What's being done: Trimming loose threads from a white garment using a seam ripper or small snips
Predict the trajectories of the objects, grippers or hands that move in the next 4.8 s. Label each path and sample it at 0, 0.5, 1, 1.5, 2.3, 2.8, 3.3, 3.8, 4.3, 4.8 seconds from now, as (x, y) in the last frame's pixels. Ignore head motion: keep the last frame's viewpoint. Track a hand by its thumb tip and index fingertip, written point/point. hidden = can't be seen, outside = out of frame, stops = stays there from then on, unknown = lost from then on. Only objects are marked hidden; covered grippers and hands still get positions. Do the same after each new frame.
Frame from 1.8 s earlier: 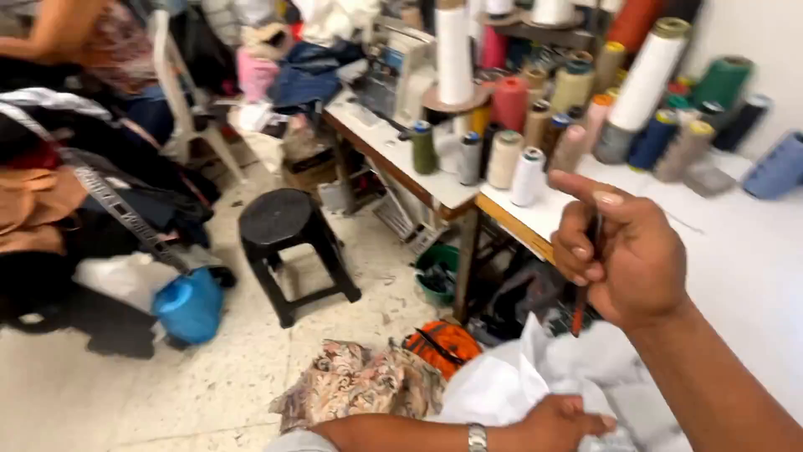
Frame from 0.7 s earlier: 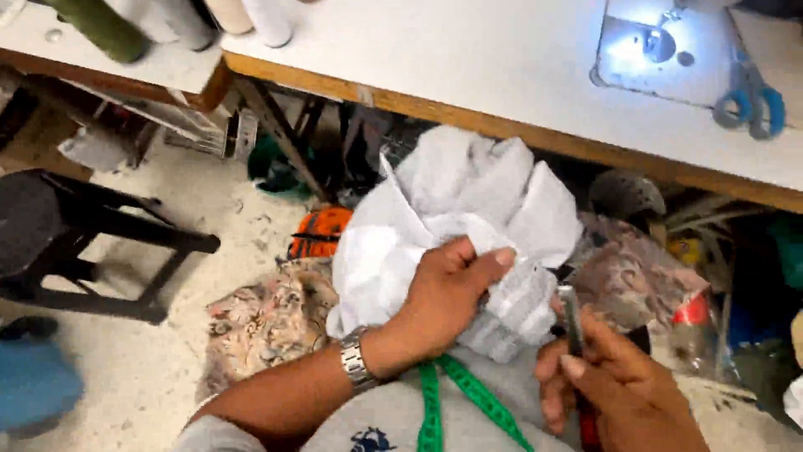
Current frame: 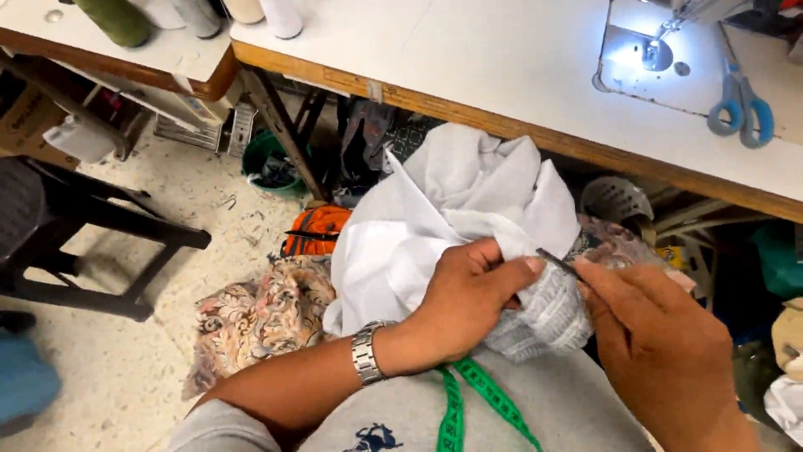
white and light gray garment: (458, 232) (457, 233) (452, 231) (454, 233) (452, 235) (445, 236) stops
small dark metal thread-cutting tool: (562, 265) (558, 272) (557, 269) (557, 274) (572, 285) (563, 275) (564, 276) (574, 279) (566, 279) (563, 277)
left hand: (538, 261)/(539, 273) (535, 270)/(538, 278) (536, 271)/(536, 284) (534, 273)/(534, 287) (540, 278)/(539, 294) (540, 277)/(534, 297) (541, 280)/(530, 302) (539, 280)/(535, 297) stops
right hand: (595, 286)/(585, 260) (603, 302)/(582, 273) (605, 300)/(579, 271) (596, 290)/(570, 276) (603, 311)/(595, 288) (608, 307)/(586, 282) (603, 307)/(584, 279) (599, 303)/(589, 281) (601, 309)/(583, 282) (593, 298)/(578, 283)

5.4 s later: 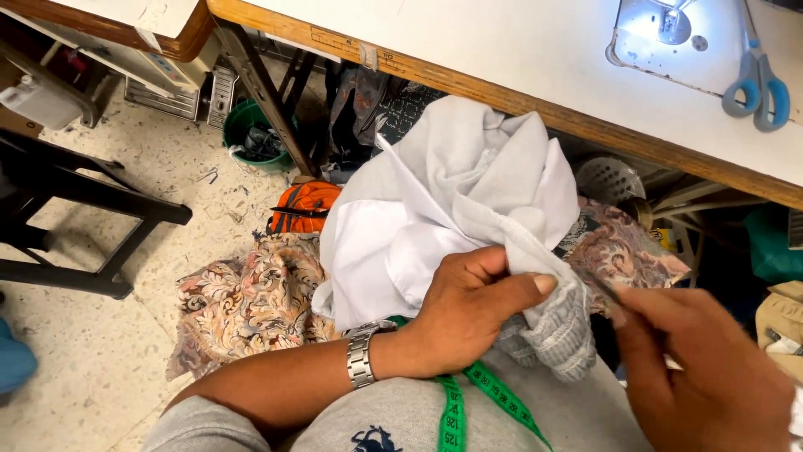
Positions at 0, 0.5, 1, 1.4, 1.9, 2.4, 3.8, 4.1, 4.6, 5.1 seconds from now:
small dark metal thread-cutting tool: (605, 290) (623, 287) (638, 263) (606, 267) (589, 267) (589, 276) (660, 292) (644, 296) (576, 275) (576, 278)
left hand: (548, 281)/(550, 288) (540, 283)/(515, 305) (555, 272)/(551, 291) (558, 269)/(555, 289) (558, 272)/(556, 287) (561, 279)/(560, 290) (553, 297)/(552, 305) (551, 276)/(543, 303) (556, 280)/(551, 310) (559, 288)/(547, 317)
right hand: (620, 307)/(620, 278) (576, 267)/(577, 252) (572, 254)/(586, 234) (639, 294)/(629, 258) (627, 300)/(614, 270) (629, 321)/(608, 277) (590, 291)/(591, 274) (608, 307)/(623, 258) (613, 317)/(601, 281) (611, 319)/(601, 286)

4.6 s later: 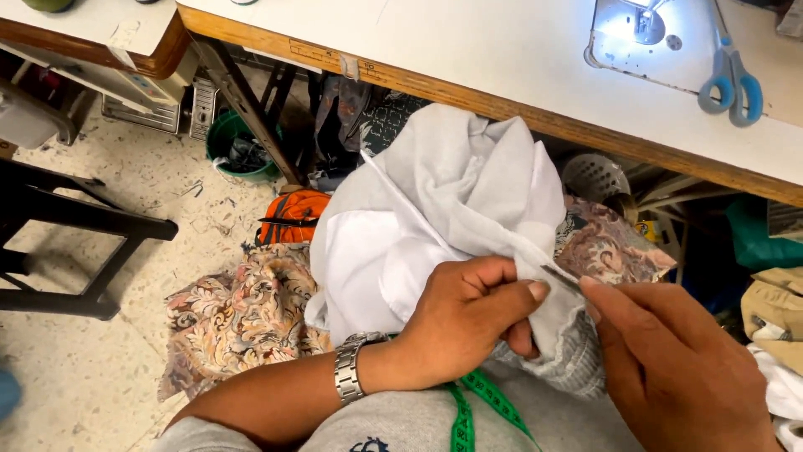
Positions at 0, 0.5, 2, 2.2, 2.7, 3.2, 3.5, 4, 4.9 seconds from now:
white and light gray garment: (442, 232) (442, 233) (448, 229) (453, 228) (464, 230) (461, 231) (483, 255) (488, 266) (489, 243)
small dark metal thread-cutting tool: (565, 279) (565, 282) (654, 249) (653, 249) (632, 280) (662, 281) (629, 297) (769, 325) (722, 312)
left hand: (545, 287)/(542, 317) (548, 295)/(538, 324) (549, 299)/(544, 317) (544, 295)/(536, 311) (560, 294)/(527, 310) (547, 296)/(534, 299) (514, 252)/(528, 218) (511, 237)/(518, 241) (570, 405)/(592, 331)
right hand: (603, 320)/(590, 284) (602, 322)/(590, 290) (569, 261)/(583, 240) (572, 256)/(583, 239) (567, 289)/(573, 264) (587, 276)/(590, 262) (572, 291)/(586, 265) (657, 313)/(686, 304) (630, 317)/(639, 303)

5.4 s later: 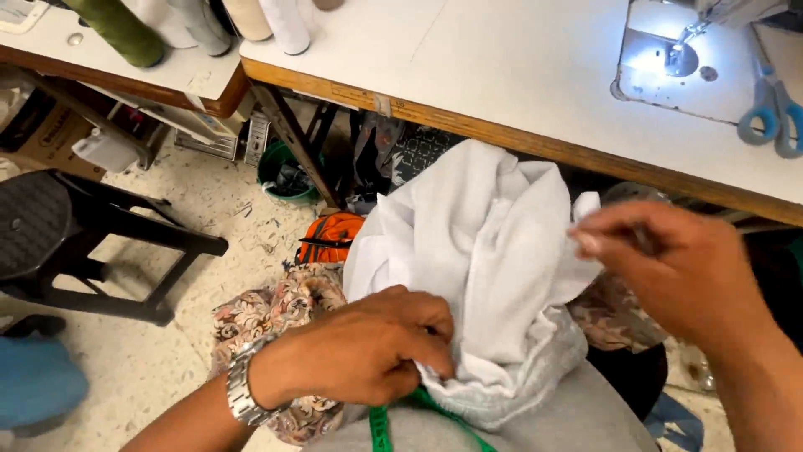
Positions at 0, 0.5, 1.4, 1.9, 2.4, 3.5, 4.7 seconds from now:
white and light gray garment: (477, 276) (452, 260) (464, 291) (453, 228) (547, 259) (464, 255) (457, 248)
small dark metal thread-cutting tool: (645, 239) (553, 241) (618, 282) hidden hidden (510, 314) (544, 287)
left hand: (409, 371)/(449, 381) (358, 290)/(367, 293) (535, 285)/(566, 246) (397, 32)/(374, 51) (457, 282)/(465, 273) (480, 312)/(485, 321) (481, 320)/(480, 324)
right hand: (585, 244)/(575, 236) (521, 268)/(518, 251) (561, 274)/(555, 267) (478, 373)/(527, 278) (752, 211)/(760, 234) (548, 322)/(529, 315) (568, 306)/(556, 288)

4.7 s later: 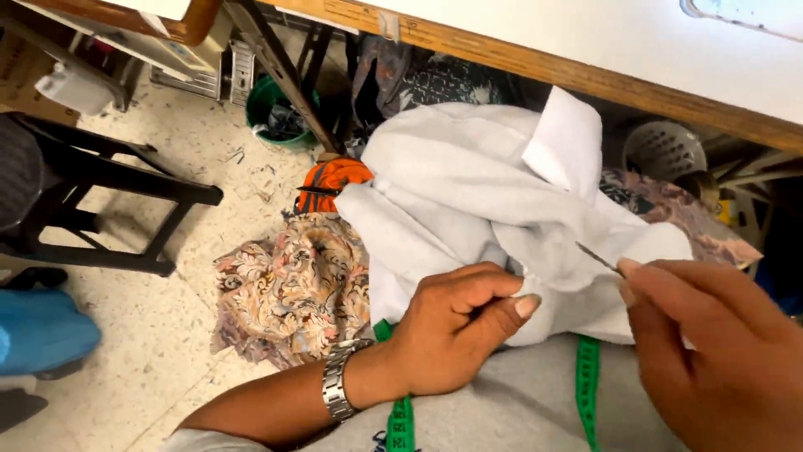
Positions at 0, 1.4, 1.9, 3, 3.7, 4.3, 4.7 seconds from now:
small dark metal thread-cutting tool: (600, 260) (643, 268) (630, 275) (607, 233) (615, 250) (594, 244) (599, 255)
left hand: (527, 302)/(522, 304) (571, 280)/(533, 288) (579, 296)/(587, 279) (587, 243)/(589, 241) (577, 248)/(581, 237) (575, 256)/(578, 246) (574, 264)/(571, 252)
right hand: (629, 283)/(617, 262) (596, 259)/(591, 255) (593, 268)/(589, 268) (632, 249)/(623, 233) (639, 267)/(632, 258) (623, 266)/(613, 251) (629, 286)/(612, 267)

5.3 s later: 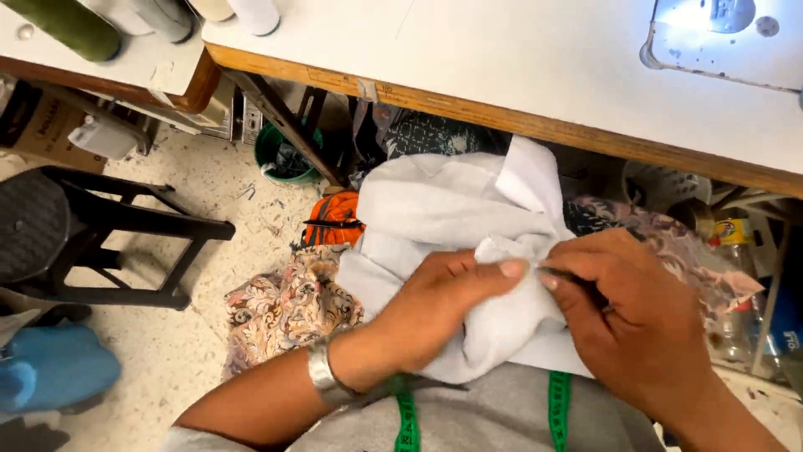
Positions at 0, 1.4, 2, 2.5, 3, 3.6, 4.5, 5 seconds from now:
small dark metal thread-cutting tool: (577, 284) (607, 316) (635, 301) (590, 302) (566, 294) (568, 306) (590, 302) (579, 313)
left hand: (521, 276)/(529, 283) (560, 295)/(552, 323) (549, 305)/(553, 317) (554, 304)/(560, 312) (549, 305)/(554, 317) (546, 315)/(551, 322) (550, 322)/(554, 343) (548, 321)/(549, 334)
right hand: (553, 274)/(555, 268) (565, 296)/(585, 283) (582, 292)/(597, 280) (611, 319)/(608, 293) (604, 317)/(582, 296) (602, 330)/(582, 317) (577, 307)/(597, 278) (607, 329)/(599, 310)

